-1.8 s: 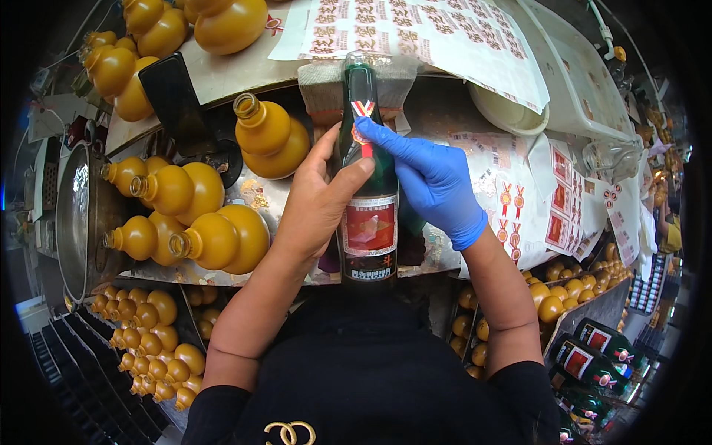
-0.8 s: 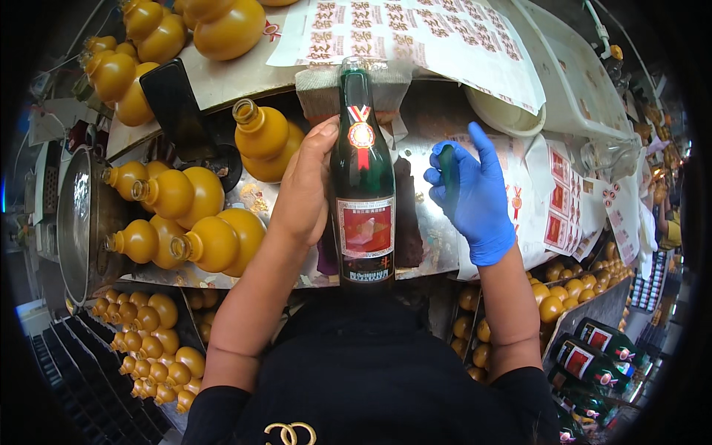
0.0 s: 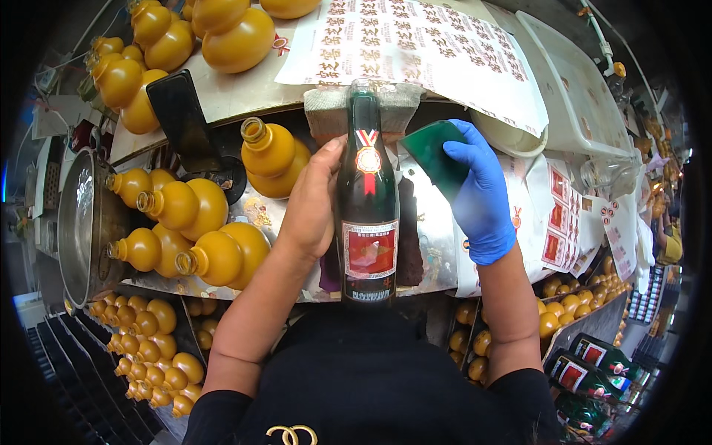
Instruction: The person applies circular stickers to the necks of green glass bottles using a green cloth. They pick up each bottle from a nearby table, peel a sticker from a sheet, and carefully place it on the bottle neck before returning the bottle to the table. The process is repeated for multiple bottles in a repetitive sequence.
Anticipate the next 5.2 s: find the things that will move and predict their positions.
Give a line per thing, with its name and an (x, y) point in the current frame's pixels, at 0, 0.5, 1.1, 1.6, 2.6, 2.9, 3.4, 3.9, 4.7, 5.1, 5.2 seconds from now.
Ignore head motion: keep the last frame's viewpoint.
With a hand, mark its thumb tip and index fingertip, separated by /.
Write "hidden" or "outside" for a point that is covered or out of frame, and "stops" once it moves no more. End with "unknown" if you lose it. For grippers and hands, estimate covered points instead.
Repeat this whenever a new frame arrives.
flat green squeegee: (436, 156) (399, 145) (392, 103) (369, 177) (402, 134) (404, 111) (364, 132) (381, 157) (397, 128) (394, 130) (378, 109)
left hand: (337, 147)/(367, 138) (368, 167)/(364, 141) (368, 167)/(364, 140) (332, 143)/(366, 132) (349, 145)/(369, 137) (343, 147)/(368, 137) (339, 147)/(366, 136) (338, 147)/(363, 135) (350, 121)/(366, 130) (345, 122)/(367, 128) (339, 126)/(362, 125)
right hand: (454, 145)/(444, 125) (405, 146)/(405, 117) (392, 116)/(388, 78) (396, 182)/(382, 166) (405, 139)/(407, 115) (402, 119)/(402, 90) (366, 122)/(356, 98) (391, 161)/(378, 134) (400, 126)/(410, 109) (392, 124)/(387, 100) (377, 105)/(369, 84)

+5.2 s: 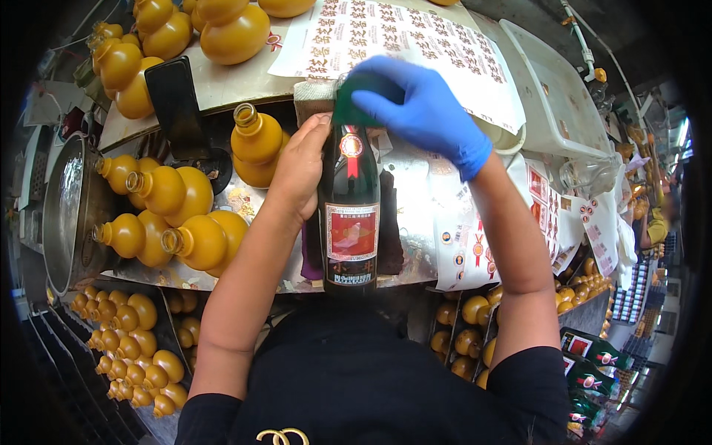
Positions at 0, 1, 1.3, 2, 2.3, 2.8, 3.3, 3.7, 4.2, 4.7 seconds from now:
flat green squeegee: (363, 100) (381, 169) (372, 129) (421, 204) (381, 253) (380, 280) (380, 282) (380, 282) (384, 283) (387, 270)
left hand: (325, 118)/(347, 118) (333, 107)/(351, 118) (321, 102)/(348, 110) (356, 160)/(356, 136) (365, 165)/(350, 134) (352, 178)/(342, 136) (339, 161)/(343, 131) (353, 179)/(337, 129) (335, 167)/(337, 130) (344, 162)/(336, 128)
right hand: (363, 96)/(356, 77) (383, 172)/(376, 153) (374, 127)/(369, 107) (421, 171)/(398, 174) (359, 206)/(356, 193) (355, 237)/(360, 177) (356, 240)/(366, 178) (358, 239)/(368, 179) (360, 241)/(368, 179) (369, 217)/(369, 176)

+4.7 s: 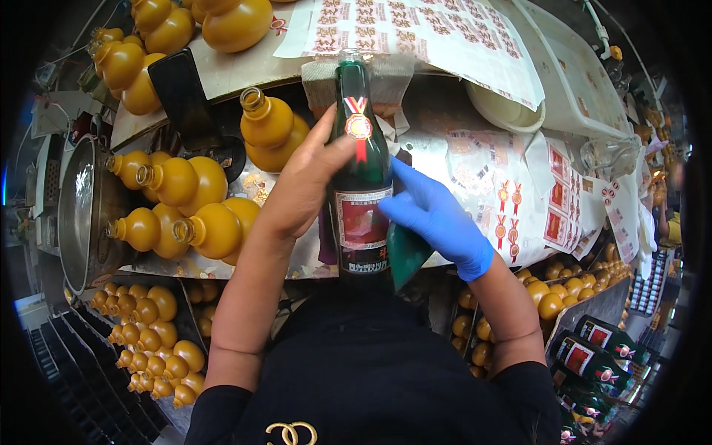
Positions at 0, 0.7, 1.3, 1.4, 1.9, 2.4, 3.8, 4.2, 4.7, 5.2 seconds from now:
green glass bottle with red label: (362, 178) (365, 176) (365, 178) (365, 179) (365, 176) (405, 194) (188, 429) stops
flat green squeegee: (406, 254) (376, 185) (412, 145) (398, 143) (379, 87) (551, 68) (161, 360) (168, 374) (213, 275) (272, 412)
left hand: (356, 141)/(348, 108) (327, 151)/(355, 116) (346, 113)/(369, 122) (351, 117)/(369, 122) (330, 120)/(362, 116) (426, 121)/(418, 100) (174, 432)/(172, 430) outside outside outside
right hand: (385, 198)/(384, 156) (411, 194)/(382, 176) (427, 136)/(421, 124) (407, 131)/(406, 123) (385, 88)/(385, 68) (539, 88)/(543, 53) (162, 363)/(145, 354) (168, 380)/(156, 361) (190, 260)/(186, 266) (238, 405)/(223, 393)

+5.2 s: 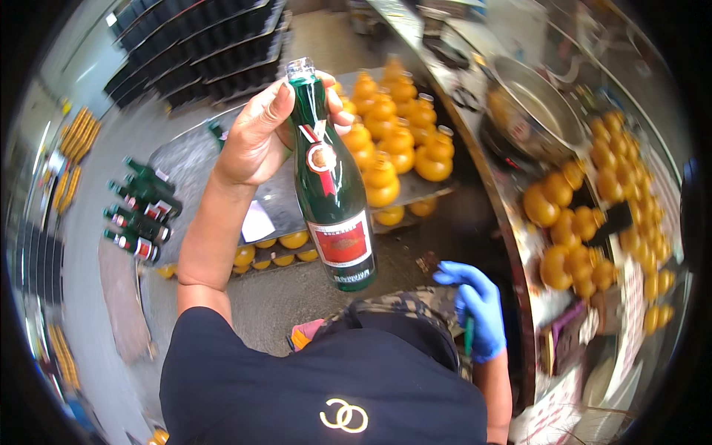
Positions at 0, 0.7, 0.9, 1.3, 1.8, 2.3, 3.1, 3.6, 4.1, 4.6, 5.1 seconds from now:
green glass bottle with red label: (332, 189) (531, 269) (551, 280) (582, 315) (594, 334) (593, 333) (594, 336) (608, 337) (608, 337) (608, 337) (601, 337)
flat green squeegee: (469, 332) (486, 369) (506, 370) (502, 390) (542, 368) outside outside (560, 397) (572, 405) (566, 391) (552, 391)
tan barcode label: hidden hidden hidden hidden hidden hidden (517, 441) (584, 359) (585, 368) (582, 347) (576, 344)
left hand: (279, 85)/(329, 80) (559, 174)/(551, 180) (580, 181)/(584, 200) (636, 264)/(624, 262) (558, 338)/(597, 324) (561, 341)/(598, 321) (558, 349)/(593, 313) (578, 354)/(576, 351) (588, 324)/(588, 324) (582, 338)/(579, 335) (584, 331)/(581, 316)
right hand: (457, 290)/(449, 266) (502, 335)/(504, 294) (537, 339)/(504, 305) (520, 357)/(547, 337) (574, 346)/(572, 348) outside (516, 443)/(516, 441) (586, 366)/(581, 361) (589, 372)/(593, 363) (584, 358)/(591, 349) (585, 357)/(569, 355)

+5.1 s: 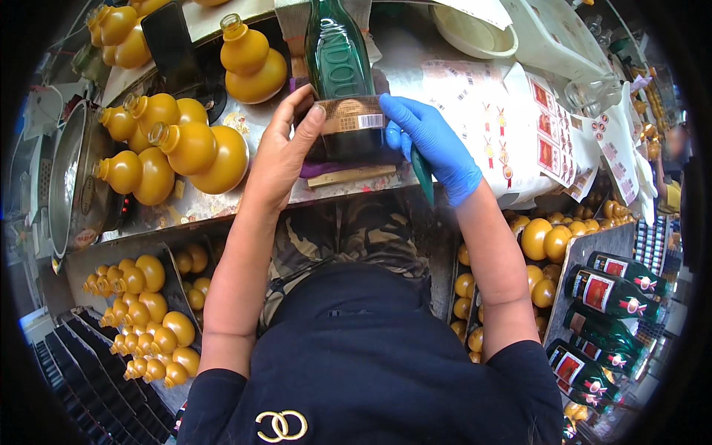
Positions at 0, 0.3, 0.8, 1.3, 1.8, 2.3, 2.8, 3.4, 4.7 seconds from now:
flat green squeegee: (423, 174) (419, 174) (420, 177) (420, 175) (419, 176) (378, 135) (395, 136) (398, 133) hidden
tan barcode label: (350, 115) (351, 115) (351, 116) (349, 117) (350, 119) (342, 119) (348, 122) (349, 120) (372, 110)
left hand: (320, 109)/(310, 91) (324, 103)/(311, 89) (334, 122)/(319, 94) unknown
right hand: (380, 101)/(372, 121) (372, 101)/(370, 123) (365, 114)/(362, 121) (367, 112)/(363, 118) (367, 112)/(363, 120) (376, 130)/(394, 111) (394, 122)/(398, 111) (393, 121)/(405, 112) (342, 163)/(320, 152)

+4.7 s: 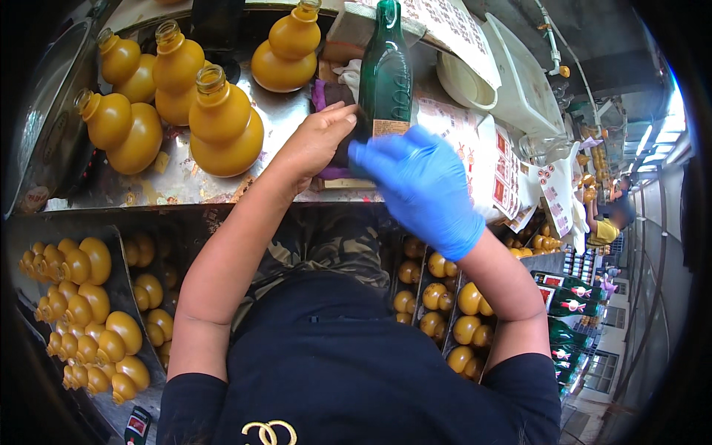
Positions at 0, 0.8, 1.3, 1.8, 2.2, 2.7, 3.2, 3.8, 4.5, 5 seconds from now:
green glass bottle with red label: (385, 87) (371, 90) (370, 88) (363, 91) (356, 84) (359, 90) (409, 132) (164, 444) (139, 429) (139, 429)
flat green squeegee: hidden (408, 122) (415, 149) (407, 156) (398, 167) (399, 159) (445, 139) (349, 254) (201, 385) (216, 366)
tan barcode label: (389, 129) (380, 134) (372, 131) (371, 134) (363, 132) (367, 135) hidden hidden hidden hidden
left hand: (356, 118)/(355, 110) (371, 173)/(348, 94) (369, 173)/(356, 98) (351, 169)/(359, 109) (343, 170)/(336, 112) (362, 170)/(327, 107) (491, 83)/(437, 30) outside outside outside
right hand: (382, 170)/(369, 155) (420, 131)/(417, 118) (417, 144)/(422, 117) (411, 144)/(412, 129) (404, 153)/(401, 145) (405, 148)/(401, 142) (443, 90)/(427, 76) (276, 219)/(246, 205) (129, 375)/(136, 346) (148, 356)/(151, 334)

